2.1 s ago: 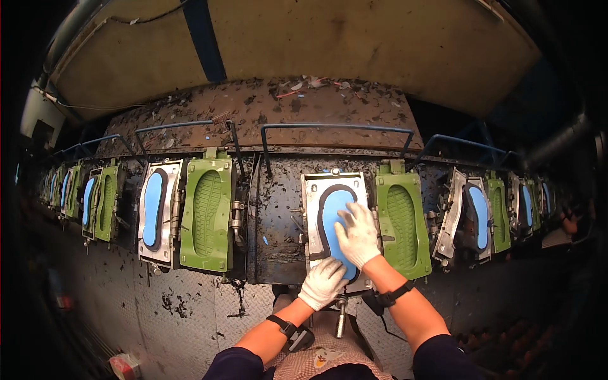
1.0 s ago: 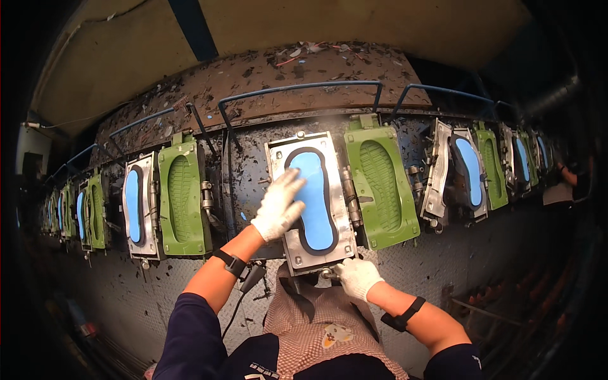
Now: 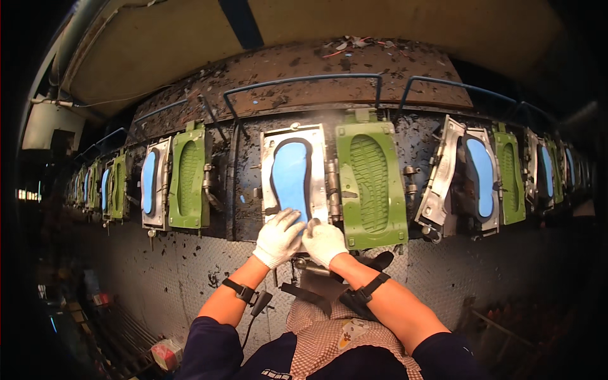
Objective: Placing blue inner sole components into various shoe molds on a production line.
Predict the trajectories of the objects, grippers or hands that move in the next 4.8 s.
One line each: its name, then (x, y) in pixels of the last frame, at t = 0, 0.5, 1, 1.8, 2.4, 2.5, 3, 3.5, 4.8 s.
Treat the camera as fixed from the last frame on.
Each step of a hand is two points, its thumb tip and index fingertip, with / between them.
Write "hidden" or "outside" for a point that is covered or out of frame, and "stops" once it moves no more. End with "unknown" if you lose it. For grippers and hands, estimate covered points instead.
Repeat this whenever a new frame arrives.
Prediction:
hinged silver mold frame: (440, 173) (440, 173) (467, 177) (474, 178) stops
metal clamp lever: hidden (480, 253) (480, 253) (480, 253) (480, 253) (480, 253) (479, 240) (489, 237) (489, 237)
left hand: (298, 236)/(301, 223) (364, 244)/(353, 221) (455, 223)/(431, 206) (472, 212)/(471, 205) (471, 220)/(474, 206) (474, 220)/(477, 207) (485, 218)/(488, 199) (418, 191)/(413, 191) (492, 239)/(489, 237)
right hand: (306, 235)/(312, 235) (449, 212)/(449, 204) (466, 162)/(465, 159) (477, 209)/(477, 204) (457, 150)/(457, 143) (459, 153)/(458, 143) (476, 255)/(477, 255) (502, 234)/(497, 233) (533, 183)/(532, 177)

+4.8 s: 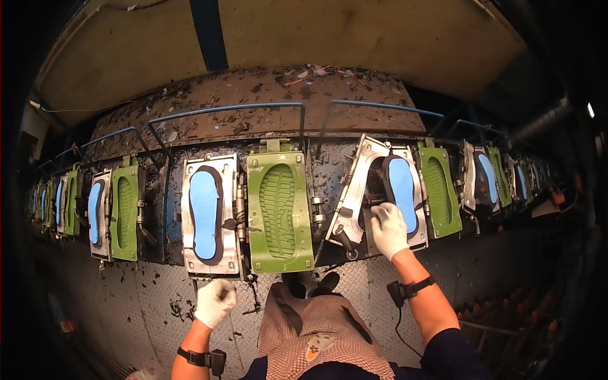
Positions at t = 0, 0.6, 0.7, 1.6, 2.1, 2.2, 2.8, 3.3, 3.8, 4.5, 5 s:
blue insole with black rim: (402, 193) (404, 196) (402, 197) (399, 193) (396, 194) (388, 198) (397, 197) (397, 197) (396, 194) (401, 194) (401, 194)
hinged silver mold frame: (355, 192) (383, 197) (393, 200) stops
metal clamp lever: (346, 243) (346, 243) (346, 243) (346, 243) (346, 243) (346, 243) (413, 259) (422, 255) stops
left hand: (232, 290)/(230, 287) (374, 245)/(349, 230) (388, 253)/(364, 238) (394, 230)/(393, 227) (404, 240)/(410, 227) (401, 244)/(408, 224) (385, 185)/(381, 167) (347, 237)/(344, 236) (398, 233)/(399, 221) (478, 251)/(478, 237) (459, 206)/(446, 195)
right hand: (374, 219)/(374, 210) (389, 186)/(384, 173) (388, 187)/(382, 176) (408, 227)/(409, 229) (402, 171)/(401, 162) (423, 211)/(420, 206) (412, 264)/(411, 261) (410, 224)/(406, 220) (403, 224)/(400, 224) (478, 188)/(477, 183) (474, 170)/(472, 169)

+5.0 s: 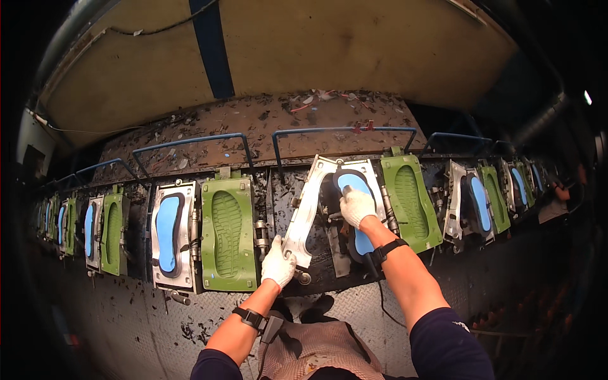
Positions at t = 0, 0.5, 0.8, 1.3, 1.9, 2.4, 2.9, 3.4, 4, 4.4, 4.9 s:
hinged silver mold frame: (308, 211) (355, 219) stops
hinged silver mold frame: (454, 201) (454, 201) (454, 201) (454, 201) (454, 201) (454, 201) (454, 201) (454, 201) (469, 205) (471, 210) (476, 205)
metal clamp lever: (302, 277) (302, 277) (302, 277) (302, 277) (302, 277) (377, 281) (380, 278) (389, 274) (389, 274) hidden hidden
left hand: (292, 255)/(276, 238) (358, 263)/(322, 243) (356, 253)/(356, 243) (364, 262)/(362, 250) (357, 261)/(364, 243) (368, 263)/(380, 236) (285, 219)/(302, 223) (325, 246)/(320, 238) (468, 242)/(448, 236) (466, 227)/(452, 224) (479, 235)/(482, 225)
right hand: (344, 198)/(347, 196) (351, 205)/(355, 187) (367, 252)/(363, 239) (360, 229)/(357, 221) (343, 189)/(349, 173) (383, 289)/(382, 288) (381, 285)/(380, 279) (467, 219)/(463, 210) (466, 199)/(462, 191) (471, 209)/(471, 194) (466, 187)/(465, 178)

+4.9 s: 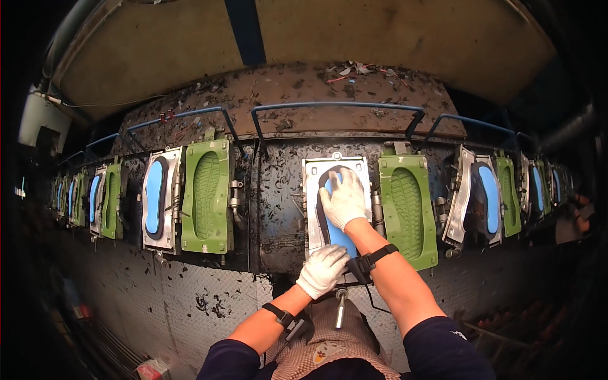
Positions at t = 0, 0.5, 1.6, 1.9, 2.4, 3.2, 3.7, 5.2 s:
hinged silver mold frame: (459, 195) (459, 195) (459, 195) (459, 195) (455, 194) (482, 201) stops
metal clamp lever: (340, 311) (340, 311) (356, 293) (361, 293) (361, 293) hidden hidden hidden
metal clamp lever: hidden hidden (449, 252) (449, 252) (449, 252) (449, 252) (449, 252) (489, 252)
left hand: (343, 269)/(347, 257) (341, 272)/(352, 256) (281, 245)/(279, 245) (333, 232)/(328, 220) (448, 232)/(431, 218) (478, 236)/(480, 225) (483, 237)/(482, 226) (427, 187)/(423, 190)
right hand: (325, 189)/(334, 174) (349, 204)/(360, 187) (362, 286)/(366, 274) (474, 208)/(479, 199) (472, 188)/(467, 173) (488, 223)/(485, 211) (489, 221)/(489, 216) (488, 258)/(486, 255)

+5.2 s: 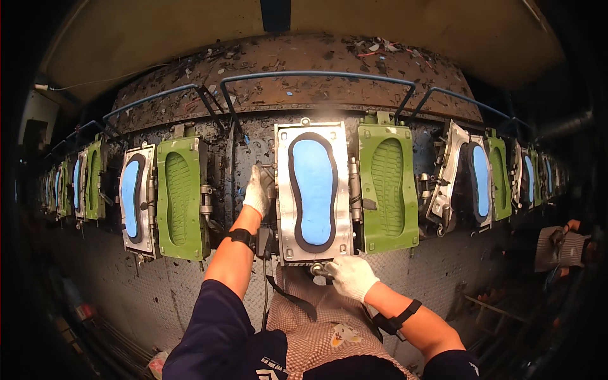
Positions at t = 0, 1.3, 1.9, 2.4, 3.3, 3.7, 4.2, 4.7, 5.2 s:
hinged silver mold frame: (447, 174) (466, 182) (473, 180) stops
hinged silver mold frame: (517, 175) (517, 175) (517, 175) (517, 175) (517, 175) (517, 175) (517, 175) (520, 180) (530, 179)
metal clamp lever: (327, 271) (339, 278) (339, 278) hidden hidden hidden hidden hidden hidden
metal clamp lever: hidden (476, 250) (476, 250) (476, 250) (482, 236) (490, 237) (490, 237) (490, 237) hidden
left hand: (249, 167)/(262, 170) (462, 222)/(441, 207) (475, 218)/(479, 206) (477, 220)/(479, 209) (414, 181)/(417, 186) (394, 190)/(390, 191) (518, 216)/(516, 201) (518, 196)/(505, 196) (526, 206)/(528, 197)
right hand: (333, 278)/(334, 272) (481, 170)/(479, 155) (475, 164)/(475, 154) (485, 162)/(484, 150) (478, 241)/(476, 237) (503, 230)/(502, 223) (522, 172)/(518, 164) (534, 169)/(531, 160) (527, 179)/(523, 171)

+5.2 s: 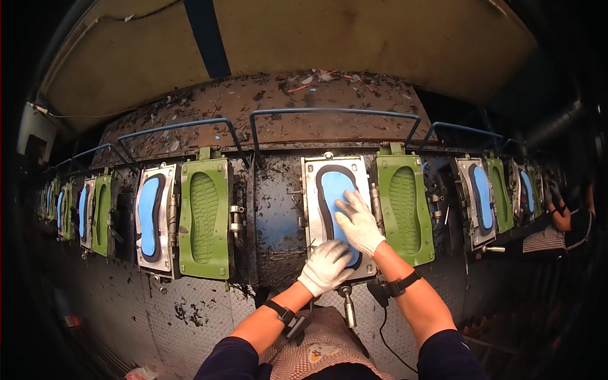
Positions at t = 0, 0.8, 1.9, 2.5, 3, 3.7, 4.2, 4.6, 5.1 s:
blue insole with black rim: (341, 215) (342, 211) (348, 219) (341, 217) (343, 217) (373, 214) stops
metal clamp lever: (349, 308) (349, 308) (365, 293) (363, 295) (363, 295) hidden hidden hidden hidden
left hand: (349, 270)/(351, 252) (346, 265)/(352, 254) (299, 198)/(310, 200) (347, 181)/(336, 171) (340, 184)/(328, 166) (485, 219)/(485, 208) (482, 239)/(485, 211) (481, 226)/(480, 217) (481, 233)/(481, 222)
right hand: (337, 217)/(338, 203) (327, 185)/(331, 175) (369, 300)/(370, 293) (415, 284)/(416, 275) (480, 254)/(481, 247) (477, 262)/(475, 261) (485, 248)/(481, 245) (486, 226)/(487, 215) (491, 219)/(488, 212)

